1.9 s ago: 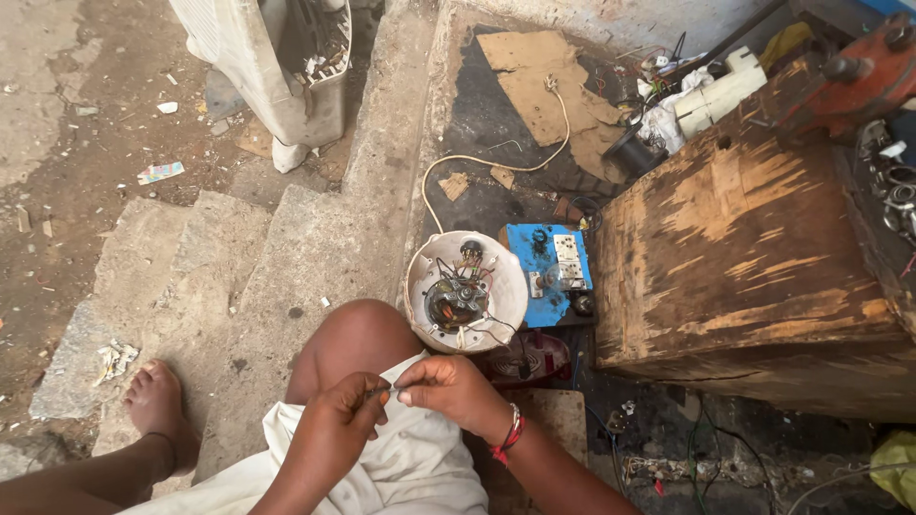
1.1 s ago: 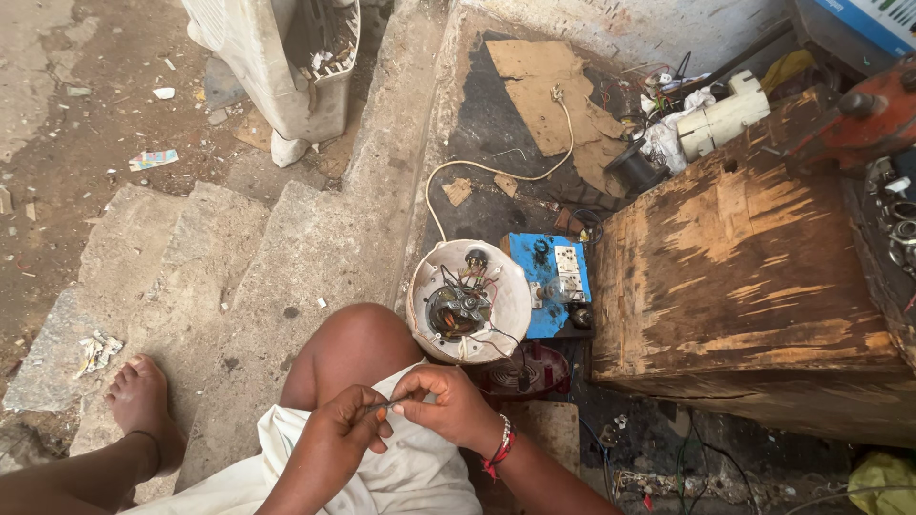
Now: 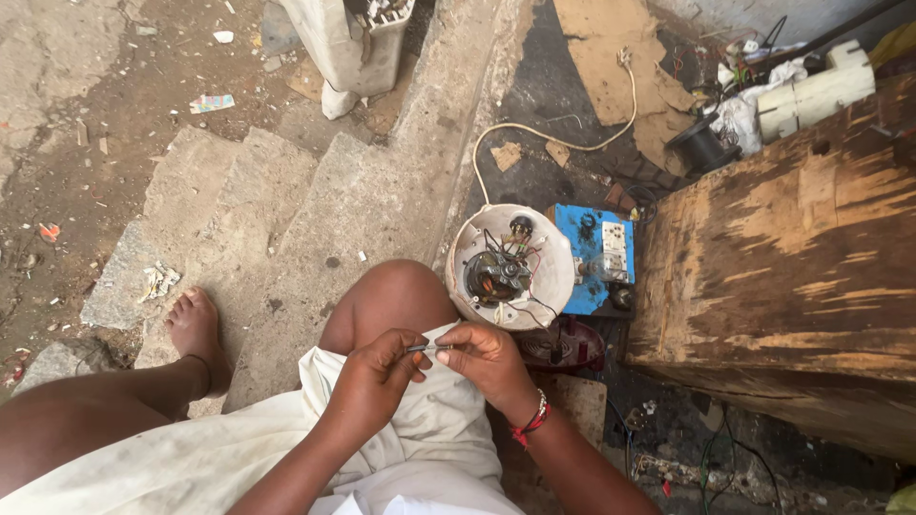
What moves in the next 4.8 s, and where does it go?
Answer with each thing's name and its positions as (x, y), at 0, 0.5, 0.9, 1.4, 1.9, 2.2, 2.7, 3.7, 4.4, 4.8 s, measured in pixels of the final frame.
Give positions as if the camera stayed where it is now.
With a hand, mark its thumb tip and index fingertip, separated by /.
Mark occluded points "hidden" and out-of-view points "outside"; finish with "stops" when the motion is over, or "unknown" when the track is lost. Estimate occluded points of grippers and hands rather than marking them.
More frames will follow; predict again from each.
small thin gray wire sleeve: (428, 348) (426, 361) (434, 372) (542, 282) (531, 282) hidden hidden hidden hidden hidden
left hand: (419, 360)/(423, 349) (425, 372)/(421, 358) (429, 381)/(423, 368) (381, 391)/(379, 360) (364, 380)/(359, 362) (361, 379)/(357, 366) (360, 383)/(357, 370) (365, 386)/(363, 373) (368, 385)/(370, 372) (371, 385)/(373, 371)
right hand: (443, 357)/(441, 347) (440, 369)/(437, 359) (444, 382)/(445, 373) (549, 290)/(552, 285) (539, 285)/(533, 281) (541, 289)/(535, 293) (537, 285)/(529, 286) (532, 290)/(530, 289) (519, 288)/(520, 292) (524, 285)/(517, 287)

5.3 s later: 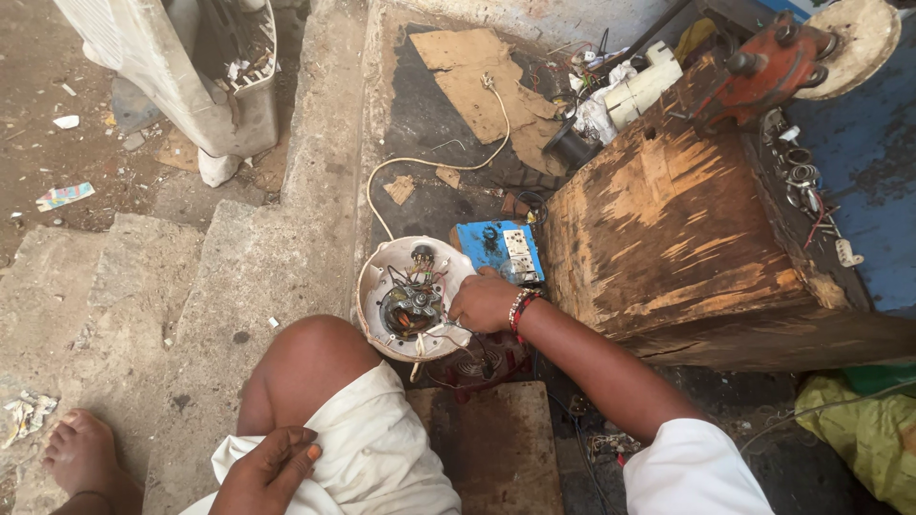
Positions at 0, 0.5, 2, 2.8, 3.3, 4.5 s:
right hand: (466, 317)/(454, 325) (468, 318)/(453, 322) (477, 315)/(453, 323) (458, 312)/(455, 317) (455, 307)/(453, 307) (447, 308)/(446, 314)

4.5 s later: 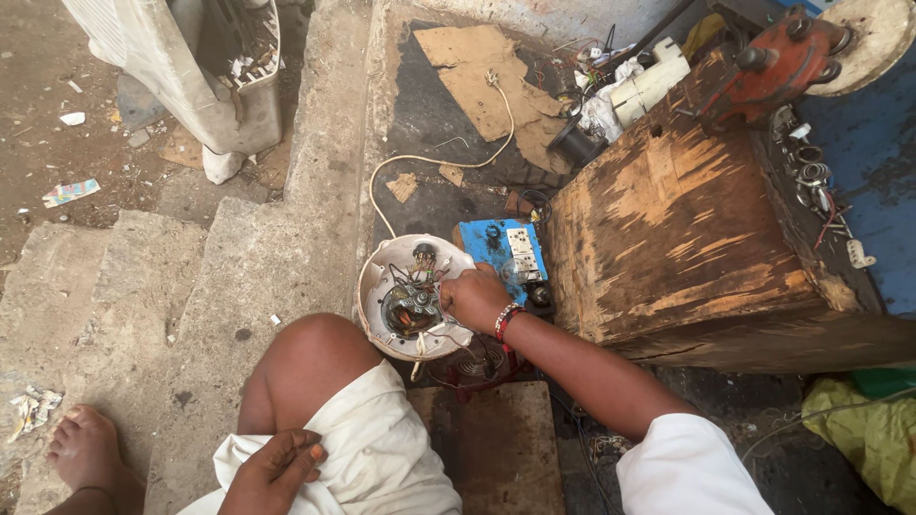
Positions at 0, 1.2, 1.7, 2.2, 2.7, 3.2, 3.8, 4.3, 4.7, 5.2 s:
white mixer grinder body with exposed motor and cord: (418, 298) (418, 298) (418, 298) (418, 298) (418, 298) (414, 300) (413, 308) (415, 319) (422, 329) (437, 349)
maroon plastic base cover: (472, 362) (472, 362) (472, 362) (472, 362) (480, 361) (477, 360) (481, 358) (495, 309) (454, 260) (410, 266)
left hand: (321, 444)/(324, 430) (318, 443)/(320, 431) (304, 440)/(309, 428) (304, 441)/(309, 425) (357, 298)/(334, 274) (359, 275)/(347, 270) (362, 289)/(349, 310) (370, 340)/(372, 350) (393, 372)/(400, 377) (435, 405)/(446, 416)
right hand: (450, 307)/(449, 312) (453, 312)/(452, 312) (450, 307)/(445, 300) (474, 293)/(489, 276) (500, 365)/(535, 350) (490, 360)/(506, 355) (491, 345)/(507, 324) (486, 282)/(491, 246) (450, 253)/(443, 217) (416, 260)/(389, 239)

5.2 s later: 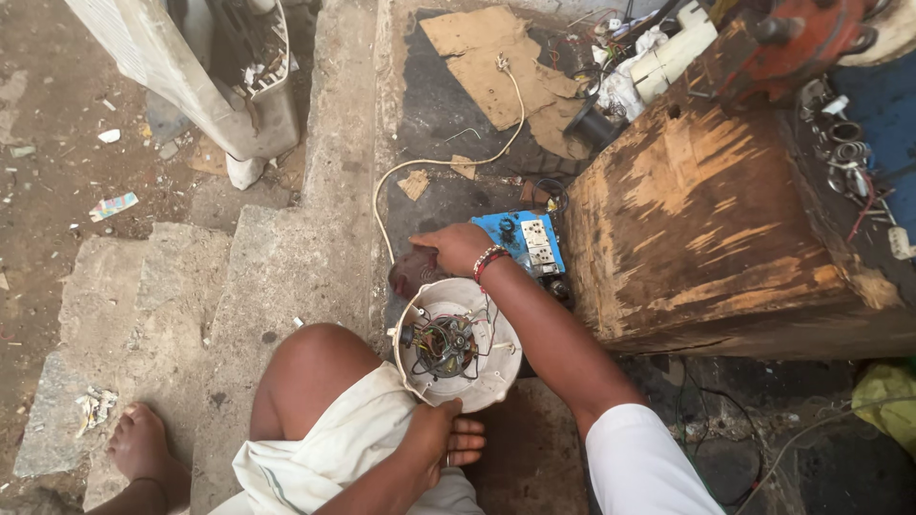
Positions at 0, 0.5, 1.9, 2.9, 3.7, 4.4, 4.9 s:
maroon plastic base cover: (419, 269) (419, 281) (452, 277) (439, 270) stops
left hand: (457, 400)/(469, 411) (420, 392)/(422, 404) (428, 304)/(415, 264) (428, 309)/(402, 277) (426, 316)/(401, 280) (435, 289)/(402, 261) (415, 270)/(391, 255)
right hand: (432, 257)/(404, 238) (436, 275)/(422, 258) (518, 310)/(535, 280) (541, 348)/(539, 327) (494, 363)/(491, 347) (475, 360)/(479, 331) (466, 367)/(477, 335)

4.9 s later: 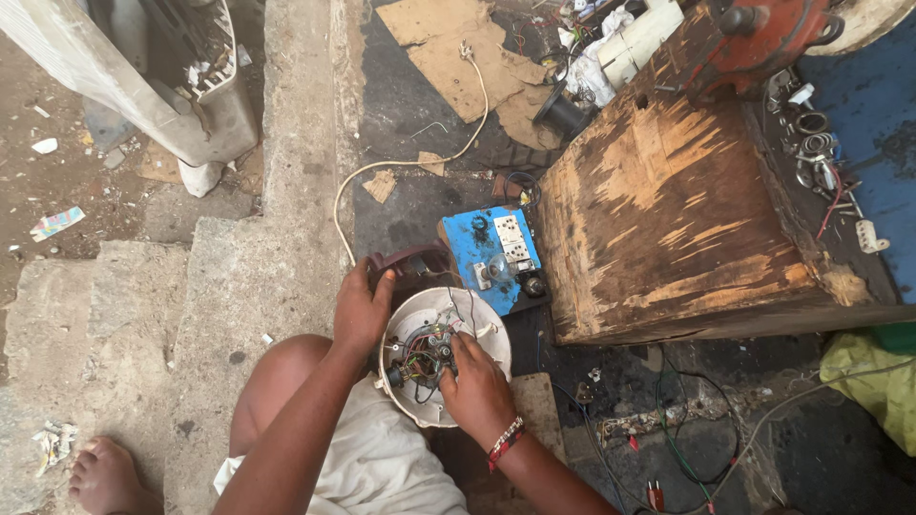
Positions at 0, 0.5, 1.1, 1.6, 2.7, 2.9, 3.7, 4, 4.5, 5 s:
left hand: (388, 274)/(363, 259) (391, 284)/(377, 267) (432, 320)/(435, 305) (435, 322)/(436, 300) (435, 328)/(443, 317) (440, 324)/(442, 316) (425, 321)/(428, 312) (421, 321)/(422, 313) (425, 316)/(425, 306) (424, 326)/(429, 312)
right hand: (447, 370)/(456, 336) (445, 370)/(456, 335) (444, 371)/(451, 329) (445, 372)/(450, 328) (452, 372)/(448, 326) (452, 370)/(448, 325) (465, 354)/(455, 334) (465, 345)/(455, 324) (454, 336)/(440, 318) (452, 341)/(447, 324)

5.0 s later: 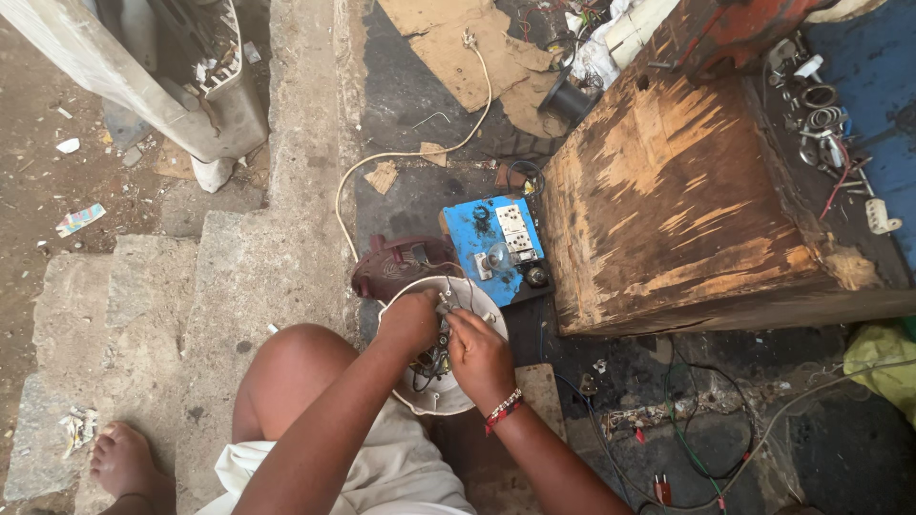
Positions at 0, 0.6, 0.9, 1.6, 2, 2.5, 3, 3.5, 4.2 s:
left hand: (429, 317)/(434, 303) (425, 321)/(431, 308) (425, 320)/(424, 311) (417, 324)/(415, 322) (421, 323)/(418, 320) (422, 318)/(420, 315) (418, 320)/(415, 318) (414, 318)/(415, 313) (414, 323)/(412, 319)
right hand: (454, 331)/(450, 315) (453, 330)/(449, 317) (452, 330)/(447, 317) (448, 331)/(443, 317) (446, 324)/(442, 313) (444, 317)/(441, 307) (440, 318)/(437, 308) stops

